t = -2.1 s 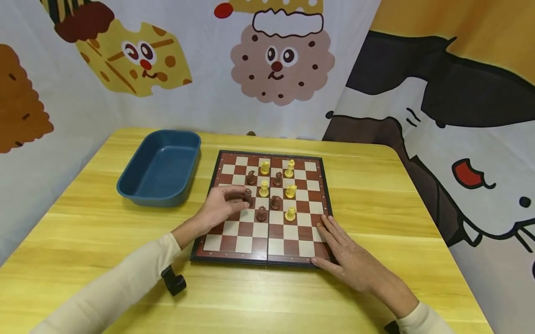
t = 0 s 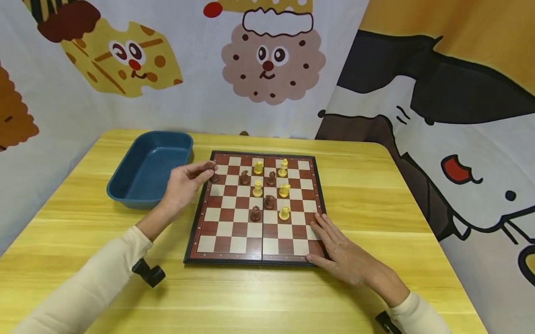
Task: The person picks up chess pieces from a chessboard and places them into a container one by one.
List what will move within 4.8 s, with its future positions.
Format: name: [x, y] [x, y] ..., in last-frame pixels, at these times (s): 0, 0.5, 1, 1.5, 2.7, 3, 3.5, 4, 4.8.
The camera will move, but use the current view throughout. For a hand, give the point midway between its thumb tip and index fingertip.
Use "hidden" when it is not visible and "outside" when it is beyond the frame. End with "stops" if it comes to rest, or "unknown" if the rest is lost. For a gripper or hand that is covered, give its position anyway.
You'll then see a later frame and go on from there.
tall dark brown chess piece: [214, 175] [198, 167] [184, 166] [166, 167] [171, 149] stops
left hand: [215, 167] [198, 160] [184, 160] [166, 160] [169, 153] [180, 153] [198, 157] [223, 166] [240, 167]

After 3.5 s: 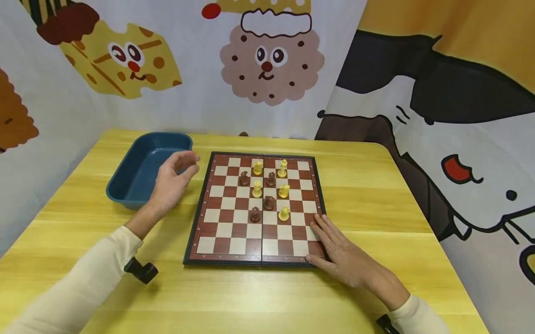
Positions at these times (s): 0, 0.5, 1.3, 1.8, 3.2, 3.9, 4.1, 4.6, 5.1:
dark brown chess knight: [244, 178] [244, 178] [244, 178] [244, 177] [244, 178] [235, 172] [231, 170] [219, 161] [205, 157]
left hand: [197, 158] [222, 167] [240, 168] [247, 176] [246, 173] [235, 167] [232, 164] [219, 153] [205, 149]

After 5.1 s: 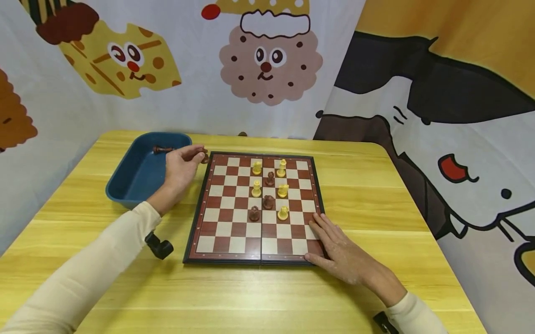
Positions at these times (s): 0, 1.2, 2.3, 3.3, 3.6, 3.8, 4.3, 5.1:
dark brown chess knight: [205, 157] [169, 159] [141, 179] stops
left hand: [204, 149] [164, 148] [188, 152] [225, 181] [237, 187] [243, 194] [254, 206] [259, 212]

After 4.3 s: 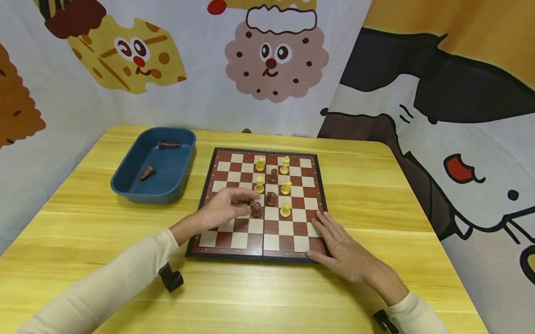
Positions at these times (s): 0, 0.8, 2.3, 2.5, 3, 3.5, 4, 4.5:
dark brown chess pawn: [257, 210] [257, 210] [254, 206] [251, 204] [241, 197] [225, 185] [209, 175] [187, 169]
left hand: [257, 203] [262, 209] [259, 203] [256, 199] [244, 192] [229, 180] [211, 171] [190, 161]

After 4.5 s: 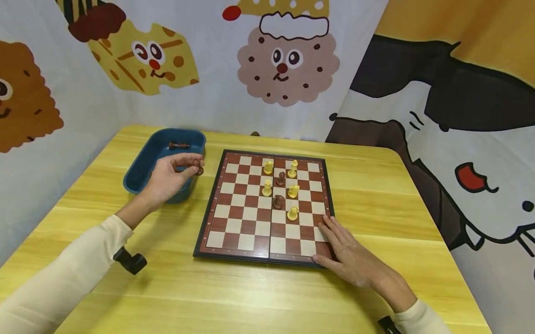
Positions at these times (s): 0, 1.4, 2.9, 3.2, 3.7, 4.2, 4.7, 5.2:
dark brown chess pawn: [198, 169] [174, 188] stops
left hand: [201, 162] [177, 154] [256, 183] [266, 182] [274, 186] stops

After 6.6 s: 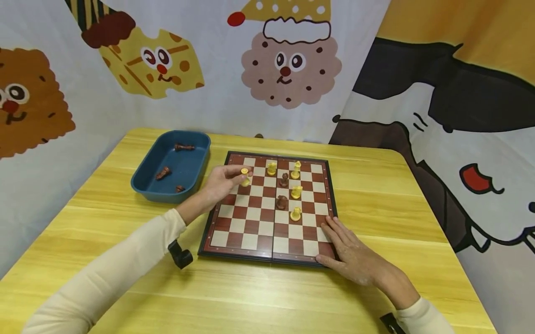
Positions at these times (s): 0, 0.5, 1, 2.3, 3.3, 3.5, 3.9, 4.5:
pale yellow chess rook: [245, 177] [233, 174] [213, 164] [181, 160] [188, 162] stops
left hand: [250, 172] [237, 168] [217, 159] [185, 152] [187, 147] [195, 148] [218, 155] [258, 165]

